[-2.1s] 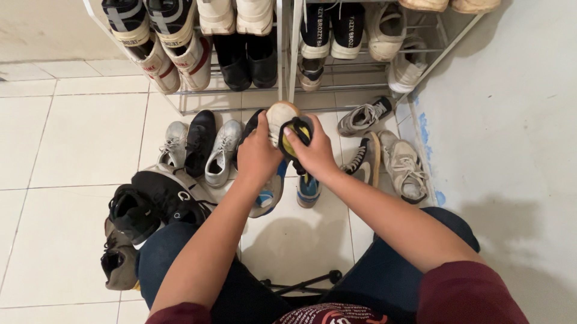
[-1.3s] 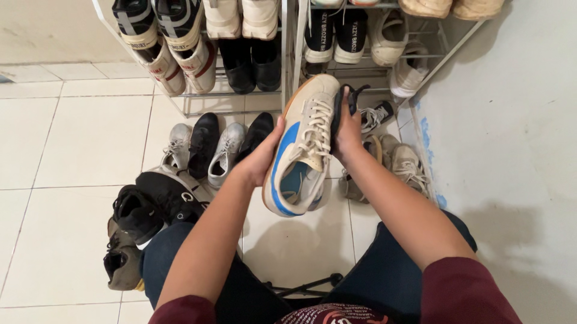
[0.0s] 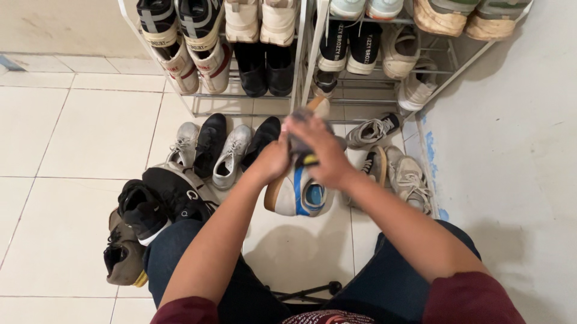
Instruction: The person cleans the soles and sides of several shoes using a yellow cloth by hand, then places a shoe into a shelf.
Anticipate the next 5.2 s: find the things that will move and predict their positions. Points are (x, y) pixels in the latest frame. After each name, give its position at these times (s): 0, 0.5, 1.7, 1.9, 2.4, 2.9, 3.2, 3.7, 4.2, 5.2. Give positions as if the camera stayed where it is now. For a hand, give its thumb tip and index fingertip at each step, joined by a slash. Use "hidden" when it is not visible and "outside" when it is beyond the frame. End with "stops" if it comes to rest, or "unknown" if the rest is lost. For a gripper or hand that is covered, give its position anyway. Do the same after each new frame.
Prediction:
beige sneaker with blue swoosh and gum sole: (294, 175) (305, 165) (286, 179) (296, 170) (296, 171) (306, 163) (293, 175) (308, 162) (311, 150) (295, 127)
yellow and grey cleaning cloth: (305, 140) (339, 118) (301, 147) (310, 129) (309, 133) (345, 120) (305, 141) (348, 117) (353, 118) (332, 133)
left hand: (290, 139)/(286, 138) (296, 135)/(289, 156) (285, 139)/(282, 148) (288, 130)/(289, 154) (289, 133)/(290, 150) (300, 133)/(290, 156) (283, 127)/(284, 146) (299, 132)/(292, 159) (289, 121)/(308, 145) (257, 101)/(300, 105)
right hand: (300, 157)/(290, 120) (331, 107)/(340, 88) (305, 174)/(277, 135) (308, 145)/(298, 108) (309, 151)/(292, 125) (340, 109)/(340, 87) (305, 162)/(280, 133) (344, 106)/(343, 86) (360, 106)/(337, 108) (312, 139)/(312, 122)

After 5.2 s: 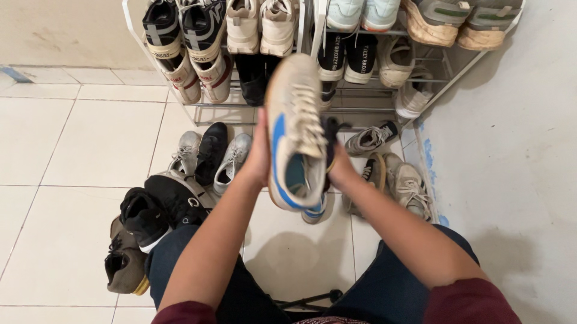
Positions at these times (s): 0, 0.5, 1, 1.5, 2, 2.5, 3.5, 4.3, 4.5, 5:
beige sneaker with blue swoosh and gum sole: (295, 133) (313, 158) (279, 125) (261, 108) (286, 118) (262, 122) (279, 119) (294, 128) (281, 122) (293, 123)
yellow and grey cleaning cloth: (331, 140) (356, 125) (319, 153) (326, 202) (314, 216) (340, 138) (310, 155) (308, 194) (301, 180) (305, 170)
left hand: (258, 109)/(300, 112) (288, 124)/(324, 141) (240, 107)/(285, 106) (217, 104)/(258, 92) (252, 111)/(277, 114) (221, 108)/(257, 97) (245, 114)/(276, 111) (263, 110)/(283, 132) (245, 106)/(276, 116) (272, 117)/(294, 126)
right hand: (311, 145)/(312, 129) (363, 100)/(344, 109) (317, 140)/(311, 145) (321, 199)/(308, 177) (302, 208)/(302, 187) (365, 122)/(369, 109) (326, 135)/(311, 128) (292, 186)/(294, 173) (290, 202)/(291, 176) (298, 199)/(293, 167)

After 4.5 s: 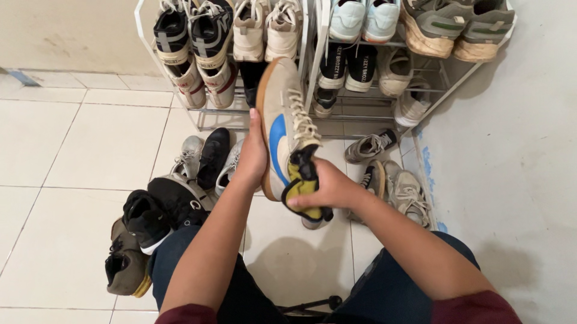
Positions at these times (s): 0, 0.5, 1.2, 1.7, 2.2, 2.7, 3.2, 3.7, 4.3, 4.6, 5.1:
beige sneaker with blue swoosh and gum sole: (286, 128) (298, 128) (305, 129) (295, 124) (296, 125) (279, 117) (317, 137) (313, 154) (302, 159) (315, 170) (269, 133)
yellow and grey cleaning cloth: (305, 184) (308, 175) (313, 169) (310, 164) (315, 155) (306, 135) (347, 114) (349, 118) (332, 119) (360, 101) (295, 151)
left hand: (251, 111)/(280, 121) (278, 122)/(298, 132) (287, 132)/(306, 138) (279, 130)/(299, 137) (280, 128)/(297, 131) (273, 120)/(283, 121) (322, 168)/(295, 133) (314, 136)/(301, 116) (294, 129)/(299, 122) (315, 142)/(316, 133) (249, 111)/(276, 115)
right hand: (293, 205)/(294, 180) (300, 203)/(296, 172) (294, 200)/(295, 166) (297, 193)/(310, 163) (306, 181)/(315, 170) (308, 169)/(303, 131) (327, 131)/(327, 126) (327, 130)/(327, 120) (319, 137)/(331, 103) (361, 110)/(349, 106) (297, 182)/(294, 127)

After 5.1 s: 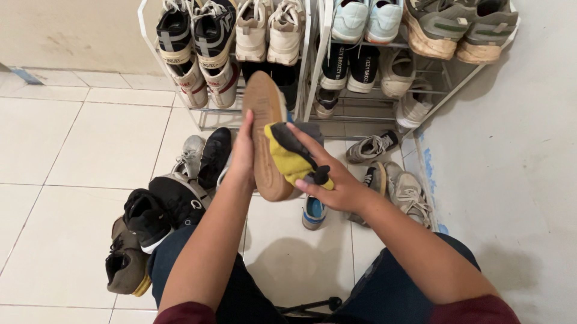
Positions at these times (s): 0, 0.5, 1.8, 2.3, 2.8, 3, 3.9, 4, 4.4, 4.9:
beige sneaker with blue swoosh and gum sole: (268, 135) (307, 176) (282, 148) (311, 168) (309, 181) (308, 197) (294, 177) (291, 178) (291, 185) (293, 188)
yellow and grey cleaning cloth: (294, 153) (349, 108) (313, 130) (349, 119) (328, 133) (309, 137) (326, 140) (321, 146) (308, 158) (323, 146)
left hand: (248, 113)/(275, 118) (307, 142)/(317, 139) (267, 117)/(287, 122) (312, 148)/(305, 133) (292, 135)/(306, 125) (290, 133)/(300, 121) (290, 129)/(300, 120) (295, 132)/(304, 124) (290, 131)/(300, 119) (302, 142)/(311, 130)
right hand: (296, 184)/(293, 130) (351, 118)/(341, 115) (302, 161)/(298, 144) (333, 129)/(333, 120) (316, 145)/(320, 124) (299, 169)/(308, 126) (328, 152)/(340, 107) (314, 151)/(317, 111) (306, 165)/(297, 148) (321, 141)/(320, 127)

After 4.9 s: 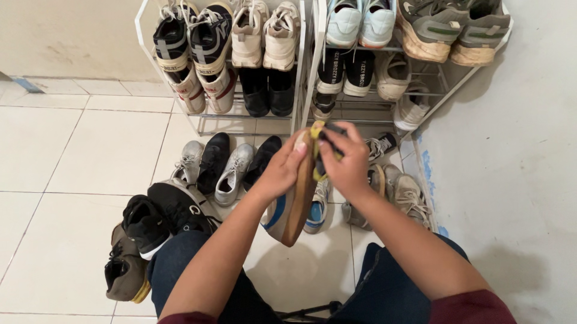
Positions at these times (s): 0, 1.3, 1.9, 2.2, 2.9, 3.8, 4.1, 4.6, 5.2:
beige sneaker with blue swoosh and gum sole: (294, 189) (293, 188) (293, 194) (292, 182) (292, 187) (288, 181) (282, 174) (292, 187) (289, 192)
yellow and grey cleaning cloth: (324, 148) (327, 146) (312, 159) (318, 153) (324, 149) (316, 157) (300, 170) (324, 149) (310, 160)
left hand: (303, 143)/(311, 131) (301, 143)/(311, 132) (294, 140)/(305, 125) (282, 130)/(295, 120) (293, 136)/(304, 127) (274, 125)/(288, 118) (261, 120)/(280, 119) (290, 134)/(303, 126) (293, 138)/(306, 129)
right hand: (322, 143)/(321, 128) (328, 135)/(327, 129) (309, 150)/(310, 138) (318, 142)/(316, 135) (323, 138)/(324, 130) (315, 148)/(312, 141) (295, 175)/(290, 157) (322, 139)/(321, 133) (309, 154)/(305, 137)

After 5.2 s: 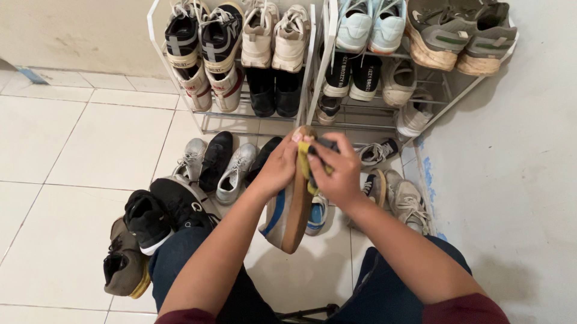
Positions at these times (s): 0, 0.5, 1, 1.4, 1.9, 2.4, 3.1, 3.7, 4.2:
beige sneaker with blue swoosh and gum sole: (290, 192) (285, 171) (291, 195) (281, 167) (290, 173) (301, 146) (307, 164) (278, 134) (298, 153)
yellow and grey cleaning cloth: (313, 160) (312, 168) (321, 153) (302, 169) (307, 171) (325, 146) (341, 145) (314, 173) (326, 151)
left hand: (296, 138)/(310, 129) (256, 116)/(280, 115) (301, 139)/(316, 134) (248, 113)/(272, 112) (275, 123)/(285, 118) (308, 147)/(299, 131) (317, 159)/(311, 146) (281, 126)/(274, 123) (298, 136)/(301, 136)
right hand: (312, 154)/(308, 138) (308, 161)/(308, 152) (320, 145)/(319, 130) (299, 174)/(296, 159) (291, 189)/(311, 130) (311, 152)/(320, 116) (347, 123)/(343, 116) (305, 156)/(301, 161) (317, 149)/(325, 116)

